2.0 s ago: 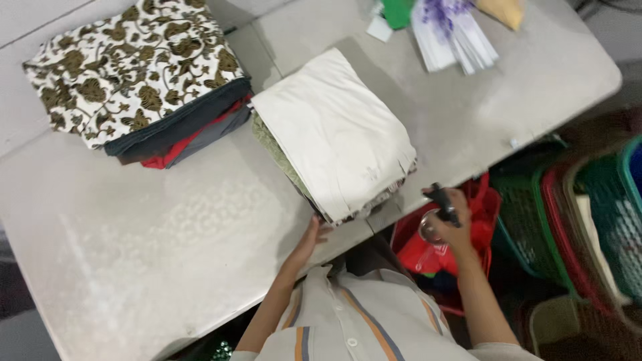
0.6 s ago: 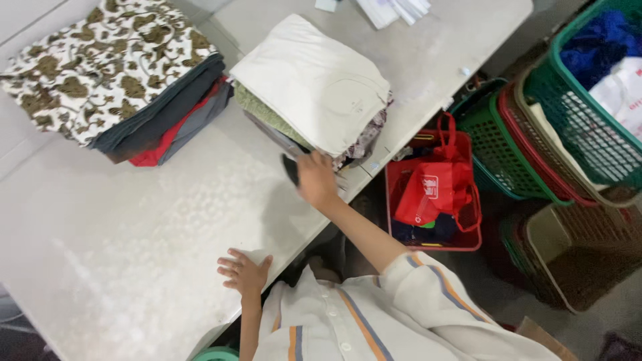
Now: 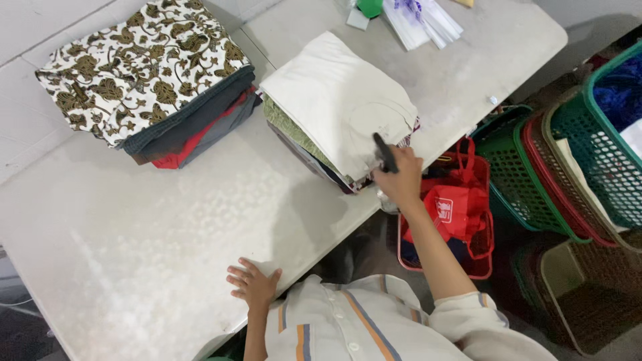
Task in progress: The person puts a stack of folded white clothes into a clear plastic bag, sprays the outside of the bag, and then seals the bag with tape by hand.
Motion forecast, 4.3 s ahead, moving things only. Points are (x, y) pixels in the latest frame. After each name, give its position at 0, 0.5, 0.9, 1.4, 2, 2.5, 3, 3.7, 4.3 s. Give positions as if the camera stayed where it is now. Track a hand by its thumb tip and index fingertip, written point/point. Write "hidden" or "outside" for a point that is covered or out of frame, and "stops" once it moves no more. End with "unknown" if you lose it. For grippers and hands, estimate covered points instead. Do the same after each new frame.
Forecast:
clear spray bottle with black trigger: (387, 175) (410, 133) (438, 76) (366, 37) stops
left hand: (282, 272)/(240, 264) (266, 233)/(248, 236) (290, 135)/(273, 140) (332, 37)/(319, 20) (430, 70)/(430, 59) (427, 71)/(427, 45) (422, 55)/(420, 52) (433, 58)/(429, 39) (419, 57)/(413, 43)
right hand: (379, 174)/(377, 160) (402, 133)/(390, 119) (421, 78)/(425, 73) (358, 41)/(365, 19) (441, 21)/(446, 9) (436, 19)/(437, 23) (418, 26)/(415, 14) (422, 15)/(421, 14) (423, 9)/(424, 19)

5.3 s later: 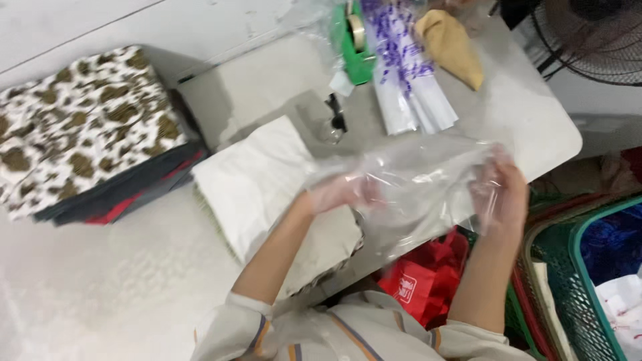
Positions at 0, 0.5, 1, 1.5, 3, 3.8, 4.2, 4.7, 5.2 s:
clear spray bottle with black trigger: (334, 120) (334, 120) (334, 120) (334, 120) (334, 120) (300, 124) (224, 200) (233, 205) (236, 209)
clear plastic bag: (421, 191) (244, 238) (187, 262) (185, 284) (140, 260) (62, 237) (56, 241) (52, 251) (49, 266)
left hand: (353, 190)/(374, 192) (157, 273)/(121, 278) (226, 285)/(227, 274) (196, 278)/(195, 275) (110, 305)/(103, 257) (105, 245)/(95, 194) (112, 256)/(99, 201) (109, 266)/(102, 209) (113, 273)/(105, 210)
right hand: (488, 166)/(488, 156) (327, 211)/(316, 194) (275, 205)/(262, 195) (243, 252)/(241, 255) (334, 157)/(334, 149) (284, 135)/(274, 96) (208, 217)/(194, 215) (221, 222)/(203, 220) (226, 230)/(210, 222)

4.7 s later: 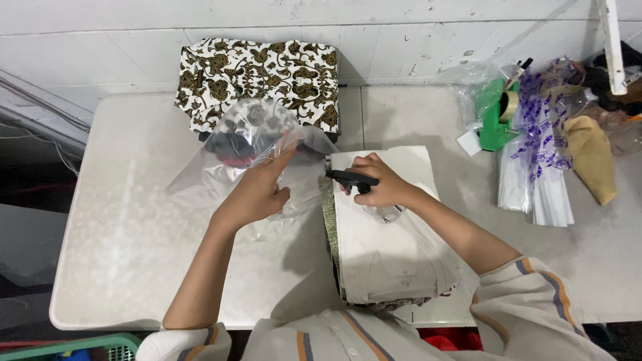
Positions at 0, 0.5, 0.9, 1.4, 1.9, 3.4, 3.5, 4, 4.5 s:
clear spray bottle with black trigger: (369, 196) (369, 200) (457, 151) (461, 180) stops
clear plastic bag: (256, 163) (258, 172) (278, 180) (301, 183) (311, 152) (386, 135) (387, 124) (338, 117) (338, 162)
left hand: (283, 195)/(299, 150) (293, 201)/(308, 152) (309, 211)/(318, 159) (343, 213)/(350, 162) (336, 186)/(359, 152) (328, 150)/(327, 138) (314, 128)/(314, 118) (322, 150)/(326, 146) (331, 175)/(333, 180)
right hand: (359, 205)/(347, 195) (360, 213)/(350, 200) (447, 157)/(458, 147) (462, 207)/(482, 198) (362, 151)/(357, 123) (472, 117)/(472, 109) (470, 115)/(469, 111) (411, 132)/(407, 137) (402, 173)/(399, 180)

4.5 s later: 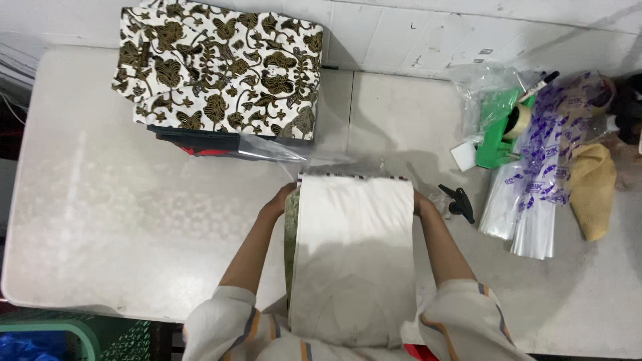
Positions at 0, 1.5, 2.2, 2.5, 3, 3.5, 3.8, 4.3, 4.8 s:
stack of folded clothes with white top: (353, 256) (355, 255) (358, 255) (356, 248) (355, 246) (356, 244) stops
clear plastic bag: (316, 163) (322, 171) (330, 172) (333, 168) (334, 166) (331, 164) stops
left hand: (305, 179)/(309, 180) (301, 196)/(298, 201) (292, 201)/(296, 199) (295, 182)/(296, 187) (306, 183)/(310, 179) (309, 186)/(309, 184) (322, 185)/(310, 177) (326, 179)/(318, 176) (326, 190)/(321, 182)
right hand: (384, 188)/(380, 192) (411, 205)/(410, 201) (417, 210)/(416, 212) (418, 175)/(395, 186) (400, 192)/(405, 193) (391, 189)/(403, 192) (390, 188)/(394, 189) (380, 184)/(390, 186) (373, 185)/(383, 188)

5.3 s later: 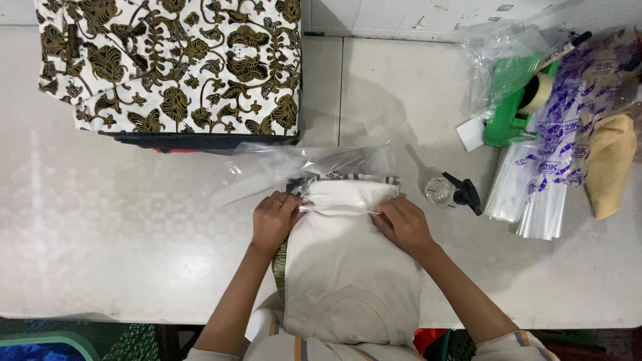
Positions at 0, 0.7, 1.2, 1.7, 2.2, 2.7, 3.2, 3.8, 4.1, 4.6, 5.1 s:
stack of folded clothes with white top: (350, 259) (348, 260) (349, 258) (347, 256) (347, 252) (348, 252) (347, 254) (333, 226) stops
clear plastic bag: (316, 170) (306, 153) (311, 151) (306, 145) (309, 143) (308, 143) (313, 142) (404, 96) (467, 64) (499, 82) (466, 92)
green tape dispenser: (519, 100) (519, 100) (519, 100) (519, 100) (519, 100) (519, 100) (519, 100) (519, 100) (525, 101) (532, 89) (521, 91)
left hand: (308, 212)/(301, 206) (283, 215)/(294, 206) (277, 221)/(284, 215) (279, 213)/(278, 198) (282, 205)/(281, 193) (284, 205)/(280, 188) (279, 206)/(278, 194) (408, 112)/(405, 99) (470, 86)/(441, 76) (505, 127)/(496, 106) (475, 131)/(464, 118)
right hand: (372, 217)/(378, 217) (390, 213)/(387, 209) (406, 205)/(397, 199) (397, 198)/(395, 194) (391, 200)/(386, 196) (395, 190)/(394, 184) (394, 197)/(397, 191) (529, 214)/(549, 208) (501, 143)/(535, 143) (512, 122)/(542, 135) (490, 133)/(521, 134)

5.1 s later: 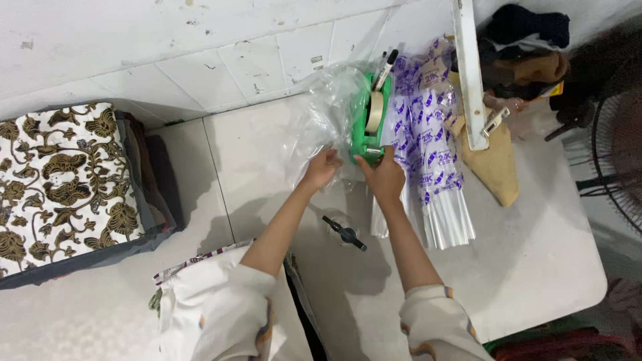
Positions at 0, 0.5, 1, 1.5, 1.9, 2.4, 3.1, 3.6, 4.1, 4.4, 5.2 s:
clear plastic bag: hidden hidden (447, 208) (445, 208) (525, 257) (508, 328) (197, 355) outside outside outside outside
left hand: (345, 165)/(338, 154) (414, 252)/(414, 239) (440, 293)/(439, 268) (444, 263)/(449, 241) (431, 263)/(429, 239) outside outside outside outside outside outside
right hand: (355, 165)/(384, 156) (442, 234)/(442, 218) (441, 225)/(442, 225) (455, 208)/(456, 215) outside/(634, 236) outside/(636, 310) (294, 281)/(291, 294) outside outside (262, 302)/(267, 302) (22, 327)/(81, 280)

